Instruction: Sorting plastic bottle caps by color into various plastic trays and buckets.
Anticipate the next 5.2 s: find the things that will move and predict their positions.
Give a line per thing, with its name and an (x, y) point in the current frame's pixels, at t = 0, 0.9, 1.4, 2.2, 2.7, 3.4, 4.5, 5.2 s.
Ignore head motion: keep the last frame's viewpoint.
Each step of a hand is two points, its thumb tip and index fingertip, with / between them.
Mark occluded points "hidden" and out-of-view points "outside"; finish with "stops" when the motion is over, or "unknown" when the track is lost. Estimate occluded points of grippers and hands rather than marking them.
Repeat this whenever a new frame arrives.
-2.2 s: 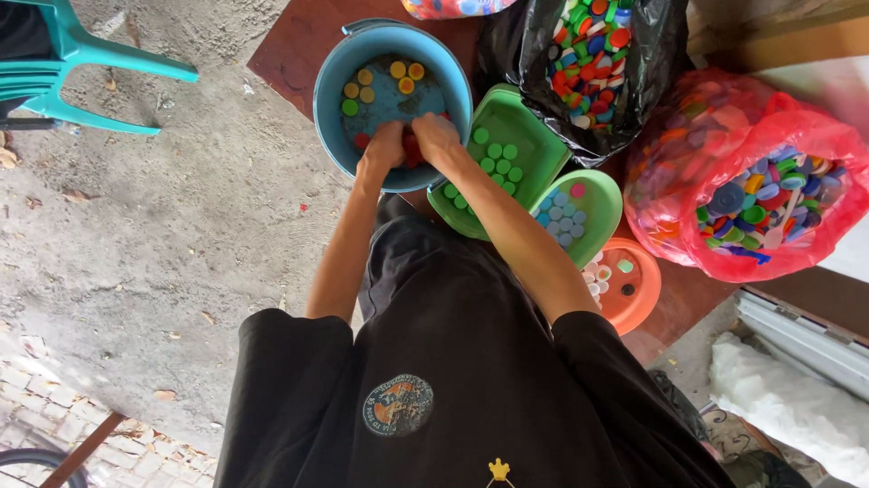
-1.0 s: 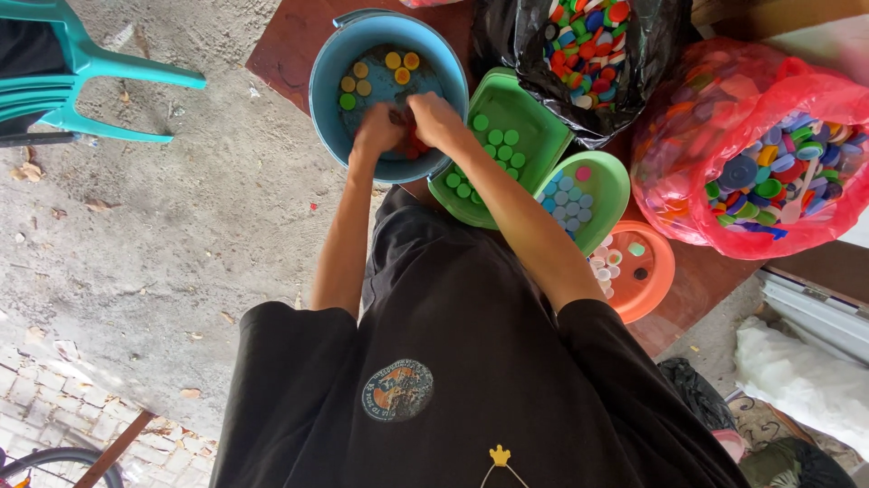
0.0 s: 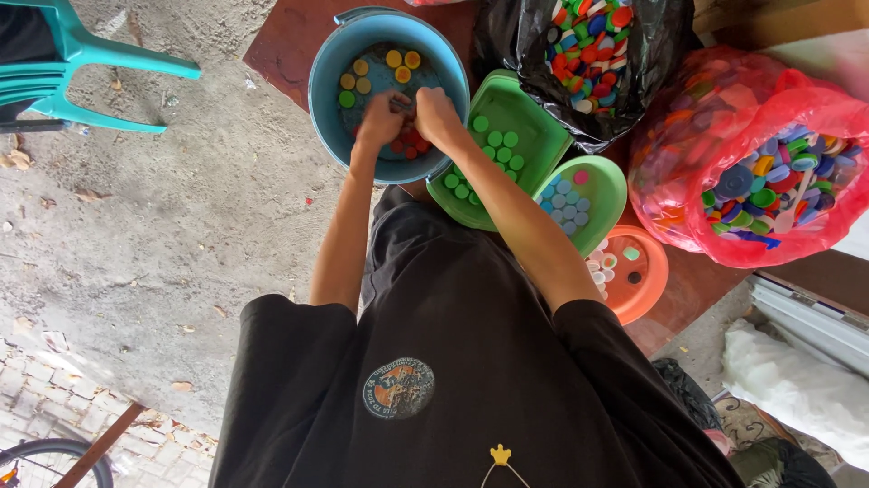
left hand: (403, 113)/(408, 104) (409, 111)/(414, 101) (411, 110)/(414, 99) (474, 116)/(478, 106) (597, 92)/(614, 77) (608, 84)/(618, 72) (599, 86)/(615, 62) (607, 88)/(612, 77)
right hand: (419, 110)/(419, 106) (416, 102)/(411, 98) (420, 103)/(416, 101) (492, 141)/(487, 123) (610, 106)/(627, 86) (619, 90)/(640, 76) (617, 109)/(634, 101) (612, 108)/(632, 96)

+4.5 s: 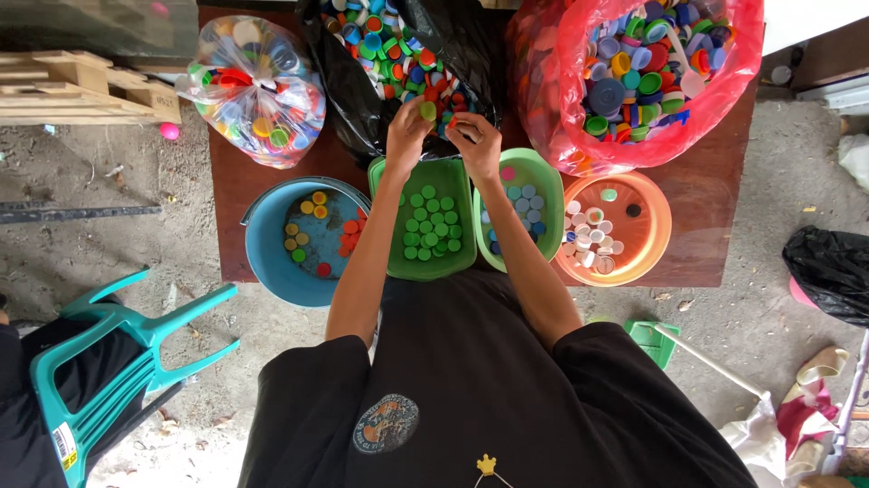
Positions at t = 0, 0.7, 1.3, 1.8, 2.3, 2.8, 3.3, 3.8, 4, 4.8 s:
orange bottle cap: hidden (434, 129) (347, 191) (313, 249) hidden hidden hidden hidden hidden hidden
left hand: (429, 123)/(427, 99) (422, 129)/(424, 117) (341, 197)/(345, 180) (309, 252)/(308, 241) (328, 258)/(325, 252) (322, 254)/(321, 248) (319, 231)/(314, 225) (407, 163)/(405, 156) (413, 133)/(416, 126) (427, 123)/(426, 113)
right hand: (448, 131)/(455, 115) (433, 140)/(439, 122) (349, 202)/(339, 183) (313, 256)/(302, 244) (331, 244)/(329, 243) (323, 243)/(317, 239) (333, 224)/(332, 218) (416, 159)/(414, 152) (433, 144)/(426, 135) (449, 134)/(442, 116)

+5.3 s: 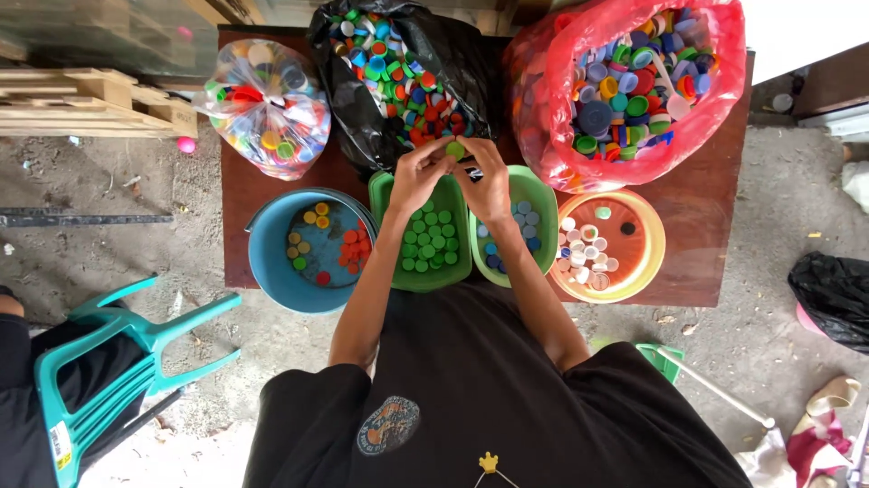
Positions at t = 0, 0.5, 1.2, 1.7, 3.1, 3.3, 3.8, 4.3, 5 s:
olive green bottle cap: (455, 150) (452, 171) (445, 182) (441, 187) hidden hidden hidden hidden hidden
left hand: (452, 160)/(452, 138) (464, 196)/(454, 152) (453, 198)/(439, 166) (428, 190)/(438, 176) (422, 209)/(418, 184) (424, 213)/(418, 190) (433, 208)/(436, 186) (450, 157)/(454, 132) (450, 138)/(451, 129)
right hand: (455, 162)/(460, 133) (446, 185)/(458, 157) (448, 193)/(452, 170) (434, 199)/(441, 174) (429, 193)/(425, 179) (430, 208)/(426, 181) (436, 195)/(432, 181) (459, 152)/(457, 133) (461, 138)/(458, 126)

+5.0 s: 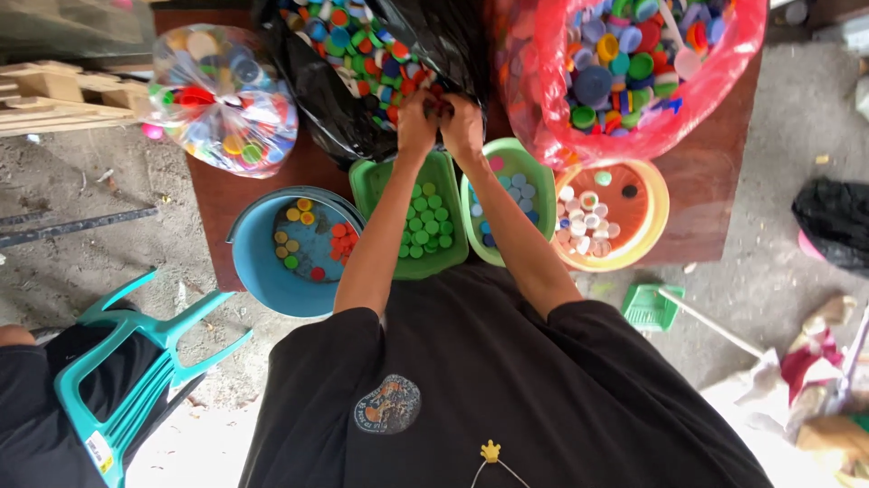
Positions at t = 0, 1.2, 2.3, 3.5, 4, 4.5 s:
pinkish-red bottle cap: hidden (431, 145) (430, 172) (443, 183) (468, 198) (490, 171)
left hand: (434, 108)/(433, 97) (434, 198)/(421, 172) (430, 249)/(416, 247) (447, 235)/(445, 224) (488, 232)/(493, 223) (533, 204)/(540, 203)
right hand: (446, 108)/(441, 94) (437, 187)/(432, 171) (439, 209)/(432, 207) (450, 237)/(445, 203) (492, 227)/(486, 206) (544, 212)/(540, 196)

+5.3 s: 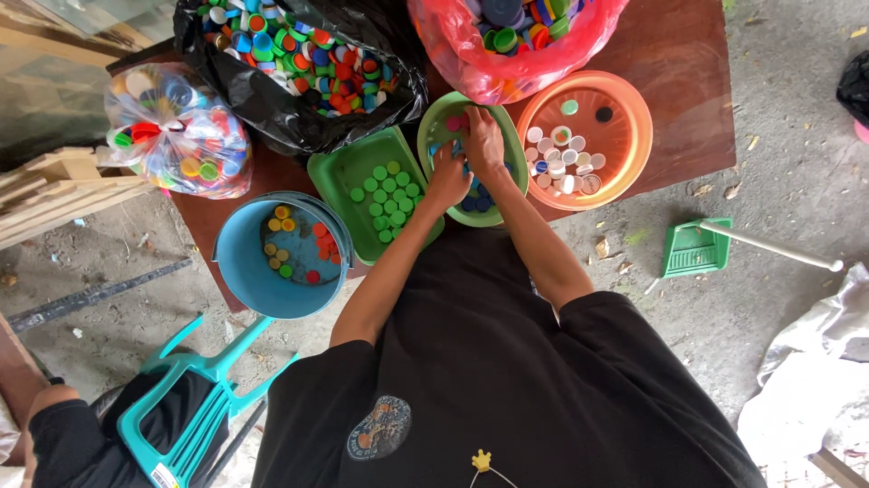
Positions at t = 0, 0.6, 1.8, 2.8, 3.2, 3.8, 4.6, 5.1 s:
green bottle cap: hidden hidden hidden (325, 88) (331, 128) (359, 188) (371, 178) hidden
left hand: (469, 174)/(465, 153) (463, 179)/(456, 146) (329, 92)/(319, 67) (315, 96)/(299, 70) (333, 133)/(325, 116) (361, 191)/(355, 181) (383, 191)/(371, 179) (357, 202)/(342, 195)
right hand: (464, 127)/(465, 110) (467, 158)/(465, 146) (335, 90)/(325, 68) (336, 100)/(333, 77) (333, 139)/(328, 111) (360, 200)/(346, 181) (373, 187)/(361, 173) (350, 199)/(341, 189)

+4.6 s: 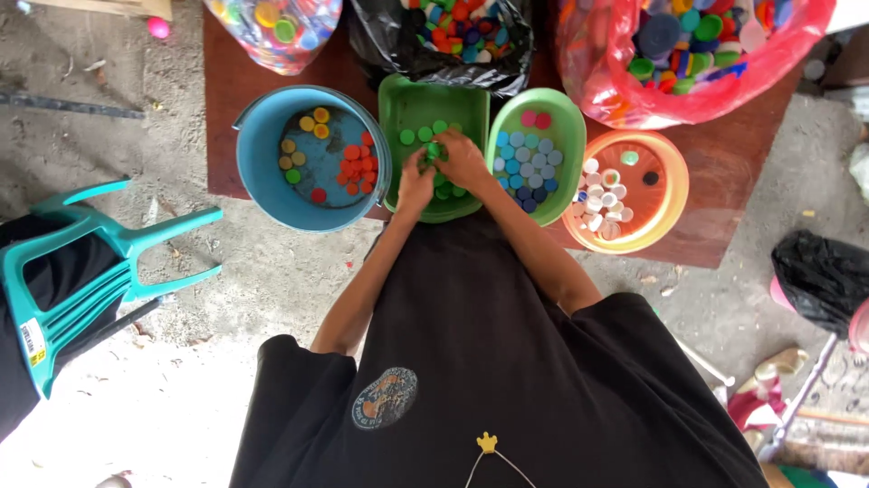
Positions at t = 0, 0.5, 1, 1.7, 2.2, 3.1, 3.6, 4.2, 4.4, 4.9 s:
blue plastic bucket: (312, 159) (312, 159) (312, 159) (312, 159) (312, 159) (289, 175) (285, 174) (283, 185) (283, 185) (284, 154)
left hand: (432, 167)/(424, 149) (397, 165)/(384, 149) (408, 172)/(384, 150) (417, 166)/(392, 132) (401, 187)/(398, 169) (357, 158)/(354, 148) (348, 153)/(342, 135) (361, 174)/(347, 160) (359, 170)/(342, 151) (409, 80)/(409, 60)
right hand: (435, 162)/(431, 142) (397, 159)/(392, 145) (398, 159)/(392, 140) (412, 159)/(407, 146) (420, 168)/(415, 156) (361, 149)/(361, 135) (354, 137)/(346, 118) (348, 155)/(340, 138) (357, 151)/(350, 133) (436, 67)/(439, 46)

